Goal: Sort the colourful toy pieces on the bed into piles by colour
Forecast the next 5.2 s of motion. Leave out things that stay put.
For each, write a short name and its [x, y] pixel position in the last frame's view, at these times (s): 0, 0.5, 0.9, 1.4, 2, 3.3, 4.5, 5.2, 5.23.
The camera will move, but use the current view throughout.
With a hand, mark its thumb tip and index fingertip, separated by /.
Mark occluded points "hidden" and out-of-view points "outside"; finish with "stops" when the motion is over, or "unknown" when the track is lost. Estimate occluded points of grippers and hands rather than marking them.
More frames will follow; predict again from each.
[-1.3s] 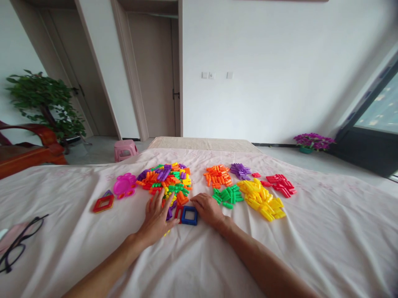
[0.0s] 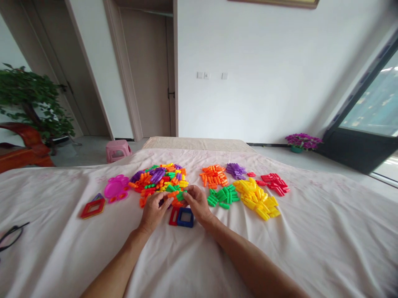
orange block: hidden [172, 194] [176, 198] [203, 175] hidden hidden hidden hidden hidden
small yellow block: hidden hidden hidden [184, 184] [184, 184] [184, 184] [185, 189] [192, 183] [195, 183]
left hand: [172, 197]/[171, 194] [167, 194]/[168, 190] [170, 197]/[170, 193] [142, 189]/[144, 184] [136, 194]/[137, 188] [137, 194]/[140, 189] stops
right hand: [184, 191]/[187, 191] [219, 177]/[219, 183] [181, 197]/[179, 194] [206, 178]/[205, 178] [182, 200]/[186, 198] [186, 196]/[186, 193] [189, 192]/[184, 182] [196, 182]/[195, 181] [198, 180]/[198, 179]

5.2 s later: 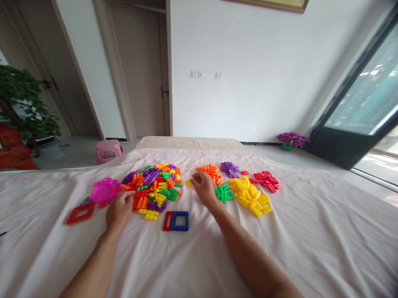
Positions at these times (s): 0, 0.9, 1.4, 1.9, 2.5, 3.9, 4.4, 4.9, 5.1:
green ridged block: [172, 195] [172, 195] [171, 194] [178, 192] [210, 192] hidden hidden hidden hidden
right hand: [193, 180]/[192, 178] [228, 170]/[226, 168] [180, 198]/[172, 192] [186, 192]/[182, 189] [214, 183]/[213, 187] [218, 185]/[215, 189] [222, 186]/[219, 189] [219, 188]/[217, 191] [214, 187]/[209, 187]

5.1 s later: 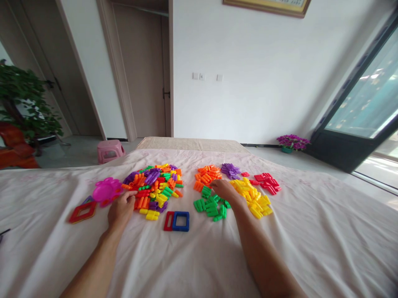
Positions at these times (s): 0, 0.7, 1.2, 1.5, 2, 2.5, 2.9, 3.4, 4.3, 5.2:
small yellow peg block: hidden hidden [176, 198] [175, 195] [181, 192] [236, 175] [245, 174] hidden hidden hidden
yellow ridged block: hidden hidden hidden hidden hidden hidden hidden hidden [172, 193] [184, 199]
right hand: [214, 188]/[210, 188] [182, 201]/[172, 198] [180, 203]/[173, 202] [181, 205]/[174, 202] [183, 197]/[179, 195] [239, 176]/[237, 175] [249, 176]/[247, 176] [191, 191]/[187, 191] [178, 193]/[177, 190] [184, 201]/[182, 197]

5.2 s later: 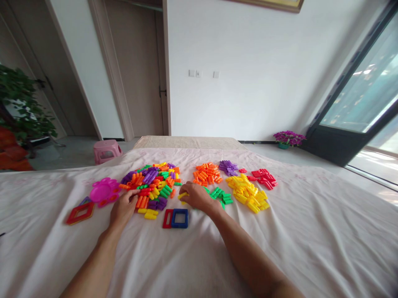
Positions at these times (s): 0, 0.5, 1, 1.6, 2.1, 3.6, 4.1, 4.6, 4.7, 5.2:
yellow ridged block: [183, 196] [238, 176] hidden hidden hidden hidden hidden hidden hidden hidden
small orange block: [173, 194] [173, 194] [173, 194] [174, 194] [198, 168] hidden hidden hidden hidden hidden
short orange block: [178, 182] [178, 182] [178, 182] [178, 182] [178, 182] [208, 167] hidden hidden hidden hidden
orange ridged block: hidden hidden hidden hidden [172, 181] [172, 181] [172, 181] [175, 181] [182, 176] [209, 167]
right hand: [182, 199]/[180, 195] [240, 173]/[239, 173] [214, 172]/[209, 172] [176, 197]/[172, 194] [201, 170]/[200, 170] [210, 169]/[208, 163] [179, 186]/[172, 174] [178, 184]/[177, 183] [184, 178]/[183, 178] [211, 169]/[210, 163]

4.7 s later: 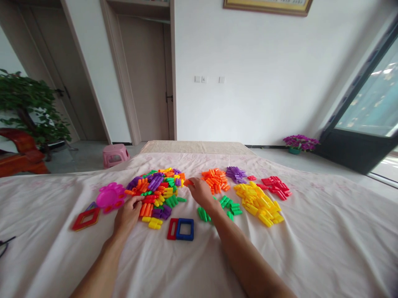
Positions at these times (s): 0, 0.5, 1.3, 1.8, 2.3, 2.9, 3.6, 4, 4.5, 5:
orange ridged block: [188, 183] [216, 174] hidden hidden hidden hidden hidden hidden hidden hidden
yellow ridged block: hidden hidden [168, 191] [169, 192] [201, 177] [254, 186] hidden hidden hidden hidden
small green block: hidden hidden hidden hidden hidden hidden hidden [181, 204] [183, 203] [215, 194]
right hand: [190, 185]/[188, 184] [218, 176]/[216, 170] [173, 207]/[166, 195] [170, 205]/[166, 197] [205, 178]/[202, 177] [260, 189]/[255, 184] unknown

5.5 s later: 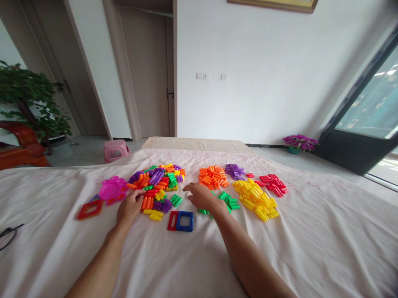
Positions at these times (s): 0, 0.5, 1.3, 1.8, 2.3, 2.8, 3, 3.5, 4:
green ridged block: [176, 200] [179, 201] [201, 187] hidden hidden hidden hidden hidden hidden
purple ridged block: [166, 205] [166, 205] [166, 205] [169, 203] [183, 191] [174, 195] [176, 193] [177, 191] [191, 180]
green ridged block: hidden hidden hidden [164, 201] [175, 192] [165, 196] stops
left hand: [142, 195]/[145, 193] [142, 195]/[145, 192] [142, 195]/[145, 192] [142, 195]/[146, 192] [145, 191]/[147, 188] [164, 195]/[164, 190] [166, 194]/[165, 189] stops
right hand: [191, 196]/[183, 191] [178, 207]/[176, 197] [199, 190]/[196, 187] [174, 201]/[175, 202] [186, 190]/[184, 189] [177, 193]/[174, 192] [179, 191]/[176, 191] [179, 189]/[177, 190] [189, 177]/[188, 179]

